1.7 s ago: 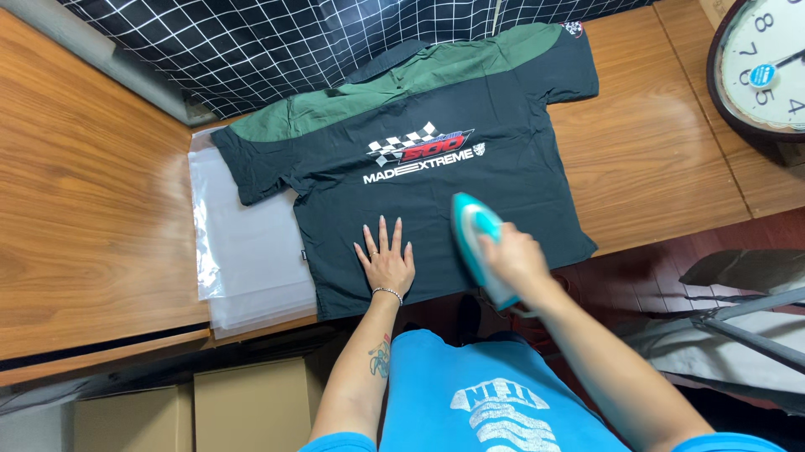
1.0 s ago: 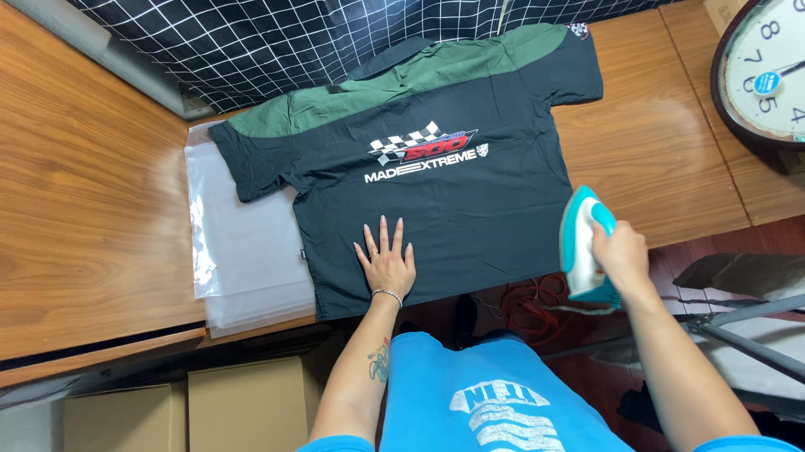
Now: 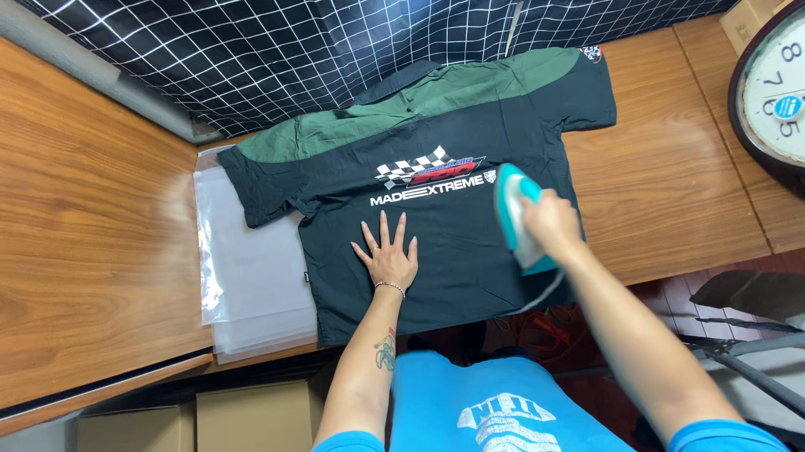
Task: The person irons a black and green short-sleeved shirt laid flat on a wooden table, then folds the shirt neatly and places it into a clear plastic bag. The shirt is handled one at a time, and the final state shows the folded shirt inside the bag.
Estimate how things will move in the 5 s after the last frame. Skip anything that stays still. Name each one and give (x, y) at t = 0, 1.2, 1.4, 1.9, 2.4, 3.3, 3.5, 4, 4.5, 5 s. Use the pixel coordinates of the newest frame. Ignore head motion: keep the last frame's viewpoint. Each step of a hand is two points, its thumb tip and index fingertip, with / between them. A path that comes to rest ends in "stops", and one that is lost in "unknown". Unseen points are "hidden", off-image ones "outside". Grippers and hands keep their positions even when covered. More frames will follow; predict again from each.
teal and white iron: (525, 217) (532, 214) (587, 212) (491, 271) (423, 239) (303, 273) (316, 276) (418, 245) (306, 280) (444, 271)
left hand: (414, 241)/(404, 216) (420, 227)/(412, 201) (421, 226)/(413, 201) (467, 257)/(463, 234) (441, 251)/(421, 219) (284, 263)/(270, 249) (305, 273)/(288, 254) (424, 246)/(417, 220) (294, 266)/(279, 251) (451, 272)/(439, 247)
right hand: (525, 200)/(546, 206) (532, 198)/(554, 204) (595, 186)/(611, 197) (494, 258)/(489, 263) (466, 226)/(470, 230) (476, 243)/(474, 217) (477, 243)/(475, 217) (477, 243)/(475, 217) (476, 243)/(474, 217) (492, 256)/(488, 230)

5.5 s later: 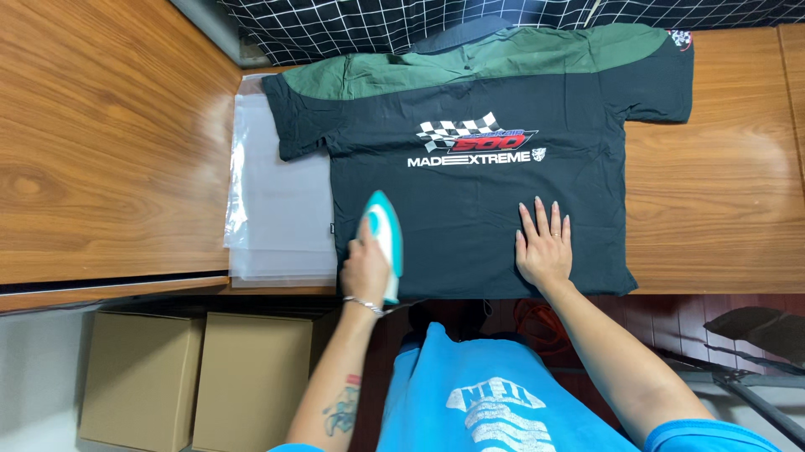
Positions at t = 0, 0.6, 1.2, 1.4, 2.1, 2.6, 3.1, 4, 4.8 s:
teal and white iron: (381, 245) (416, 244) (390, 259) (339, 271) (474, 236) (359, 252) (465, 212) (343, 220) (406, 206)
left hand: (373, 247)/(363, 222) (412, 249)/(403, 221) (383, 264)/(372, 239) (330, 269)/(316, 248) (485, 241)/(478, 214) (349, 250)/(336, 227) (471, 216)/(466, 190) (340, 205)/(328, 188) (399, 204)/(392, 179)

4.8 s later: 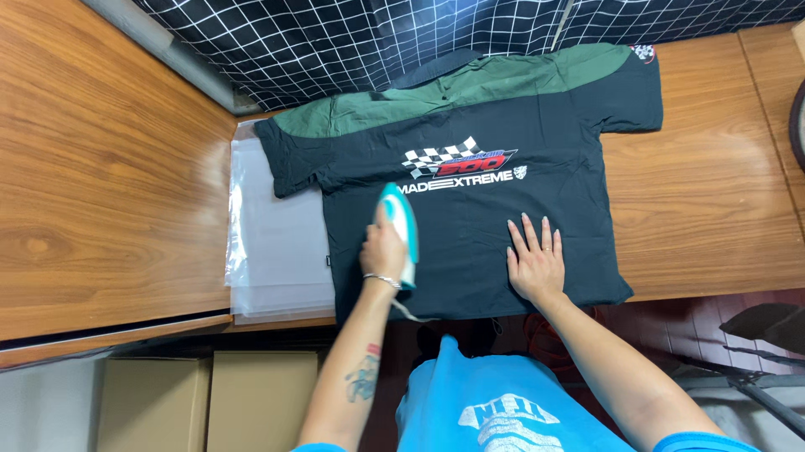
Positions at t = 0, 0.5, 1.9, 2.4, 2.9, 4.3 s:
teal and white iron: (396, 234) (358, 245) (612, 214) (482, 239) (605, 233) (581, 257)
left hand: (389, 232)/(380, 209) (349, 237)/(335, 216) (428, 234)/(422, 209) (440, 249)/(434, 221) (439, 249)/(432, 222) (433, 258)/(428, 230)
right hand: (509, 250)/(508, 224) (509, 250)/(509, 224) (623, 187)/(633, 201) (475, 224)/(492, 230) (620, 212)/(632, 224) (593, 243)/(605, 252)

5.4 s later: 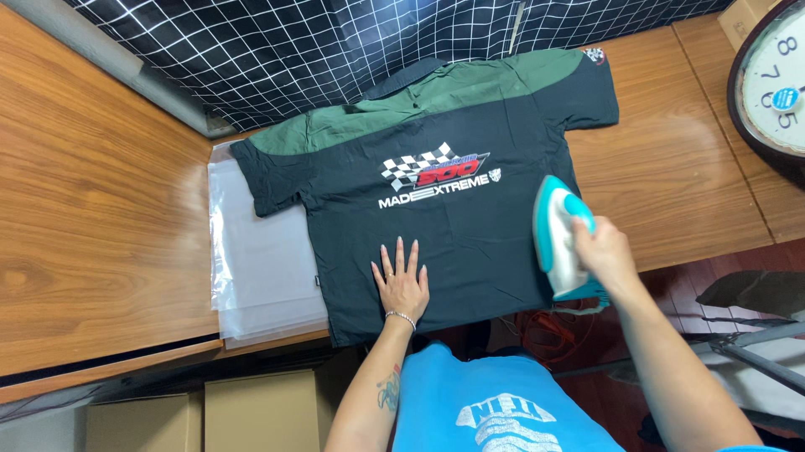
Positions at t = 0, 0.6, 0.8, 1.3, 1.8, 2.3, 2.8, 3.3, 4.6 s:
teal and white iron: (566, 240) (458, 187) (475, 187) (568, 188) (482, 173) (510, 172) (528, 137) (453, 121) (513, 99)
left hand: (423, 270)/(416, 242) (424, 267)/(416, 239) (425, 245)/(412, 222) (419, 203)/(410, 180) (424, 191)/(411, 166) (422, 189)/(410, 163) (410, 157)/(400, 133) (410, 144)/(400, 123) (412, 144)/(402, 121)
right hand: (578, 222)/(585, 230) (451, 172)/(465, 181) (471, 173)/(486, 183) (577, 167)/(589, 178) (486, 162)/(500, 169) (516, 156)/(530, 164) (531, 122)/(544, 131) (449, 105)/(465, 115) (514, 78)/(527, 87)

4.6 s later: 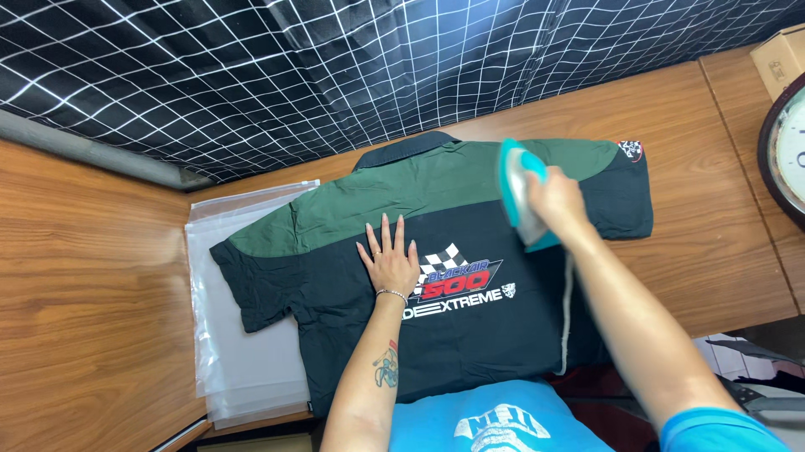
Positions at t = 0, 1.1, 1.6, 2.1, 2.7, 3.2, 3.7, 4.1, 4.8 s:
teal and white iron: (528, 196) (455, 212) (642, 205) (541, 302) (421, 245) (385, 222) (349, 233) (289, 267) (345, 239)
left hand: (413, 245)/(401, 217) (412, 243)/(400, 216) (411, 243)/(399, 216) (411, 245)/(399, 219) (430, 268)/(403, 234) (399, 221)/(381, 195) (346, 233)/(329, 212) (277, 270)/(258, 253) (340, 247)/(321, 219)
right hand: (531, 176)/(545, 182) (448, 201)/(467, 204) (661, 177)/(671, 192) (560, 299)/(555, 304) (415, 241)/(397, 253) (464, 255)/(459, 228) stops

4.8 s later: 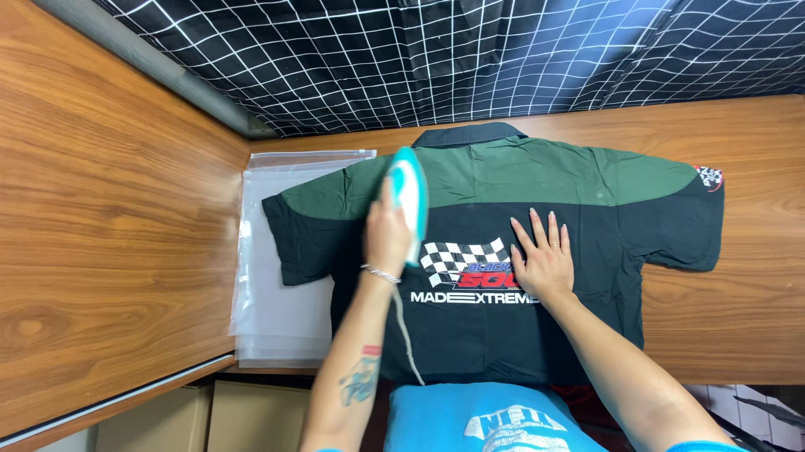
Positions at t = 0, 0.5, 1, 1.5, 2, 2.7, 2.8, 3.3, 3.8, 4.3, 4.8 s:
teal and white iron: (405, 205) (427, 203) (307, 238) (389, 206) (448, 194) (291, 244) (311, 241) (471, 274) (358, 299) (419, 291) (429, 303)
left hand: (399, 211)/(386, 181) (423, 205)/(414, 181) (293, 233)/(277, 216) (381, 212)/(368, 182) (447, 199)/(439, 174) (276, 237)/(263, 220) (298, 240)/(284, 217) (487, 283)/(479, 251) (349, 307)/(333, 282) (424, 309)/(409, 276) (431, 320)/(421, 289)
right hand: (512, 249)/(512, 221) (513, 250)/(512, 221) (513, 242)/(511, 215) (513, 244)/(511, 216) (513, 243)/(512, 216) (513, 242)/(511, 216) (513, 243)/(511, 215) (527, 284)/(528, 255) stops

